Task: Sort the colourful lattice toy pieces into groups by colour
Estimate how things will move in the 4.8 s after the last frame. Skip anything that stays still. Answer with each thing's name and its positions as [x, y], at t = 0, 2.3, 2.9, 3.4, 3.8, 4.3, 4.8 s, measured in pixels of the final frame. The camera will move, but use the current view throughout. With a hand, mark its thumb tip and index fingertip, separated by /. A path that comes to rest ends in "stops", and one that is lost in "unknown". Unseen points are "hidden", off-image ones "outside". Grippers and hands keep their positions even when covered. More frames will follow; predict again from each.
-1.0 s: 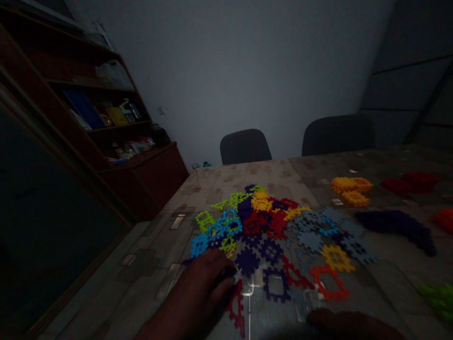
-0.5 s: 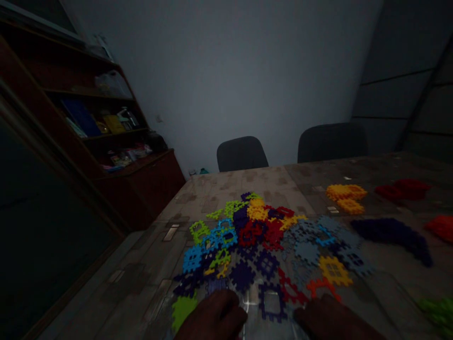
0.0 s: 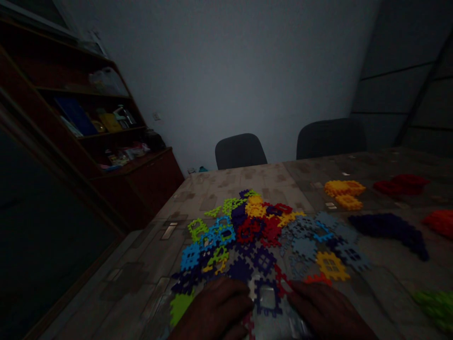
red triangle piece: [248, 323] [248, 305] stops
left hand: [247, 325]/[255, 306] [218, 271]/[228, 255] [250, 313]/[261, 283] outside/[264, 303] outside/[259, 295] outside outside

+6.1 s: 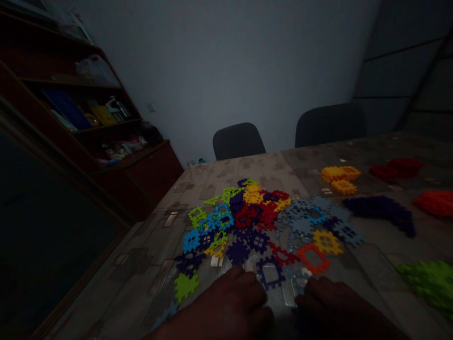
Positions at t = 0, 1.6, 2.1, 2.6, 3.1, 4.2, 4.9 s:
purple open frame piece: [270, 272] [264, 303] [271, 299] [257, 304] [264, 317] stops
red triangle piece: hidden hidden hidden hidden [234, 284] [237, 275] [237, 275]
red triangle piece: [282, 254] [273, 276] [280, 277] [291, 262] [295, 252] stops
left hand: [273, 331]/[264, 324] [251, 322]/[265, 266] [274, 323]/[272, 264] [251, 323]/[256, 264] [237, 296]/[242, 254] [262, 325]/[266, 285] [262, 329]/[265, 282]

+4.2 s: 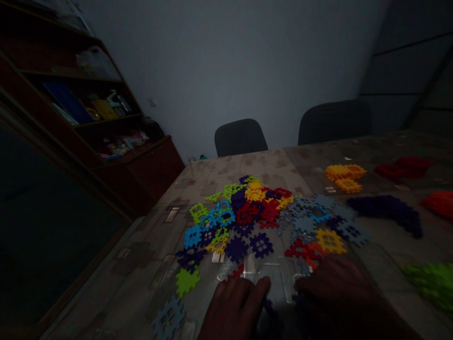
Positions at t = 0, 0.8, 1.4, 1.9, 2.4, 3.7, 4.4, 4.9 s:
purple open frame piece: [266, 312] [266, 310] [267, 309] [258, 306] stops
purple solid square piece: [236, 249] [236, 249] [236, 249] [236, 249] [236, 249] [293, 299] [299, 306] [302, 288]
left hand: [262, 321]/[267, 281] [263, 325]/[266, 279] [267, 329]/[267, 279] [255, 319]/[257, 268] [234, 265]/[235, 233] [246, 270]/[252, 259] [260, 261]/[265, 235] [257, 259]/[261, 226]
right hand: [310, 289]/[301, 292] [315, 292]/[302, 292] [324, 302]/[310, 299] [312, 298]/[299, 297] unknown

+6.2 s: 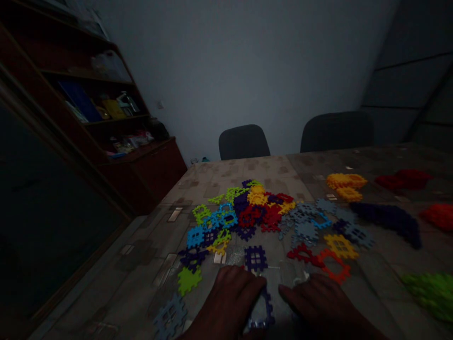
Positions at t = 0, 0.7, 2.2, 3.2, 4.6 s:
purple lattice square piece: [347, 230] [347, 230] [347, 230] [347, 230] [250, 245]
left hand: [266, 333]/[267, 283] [237, 292]/[244, 278] [259, 331]/[266, 281] [317, 225]/[321, 219] [253, 257]/[255, 231]
right hand: [301, 304]/[281, 291] [313, 302]/[285, 287] [333, 277]/[308, 253] [341, 262]/[320, 254] [328, 288]/[304, 284]

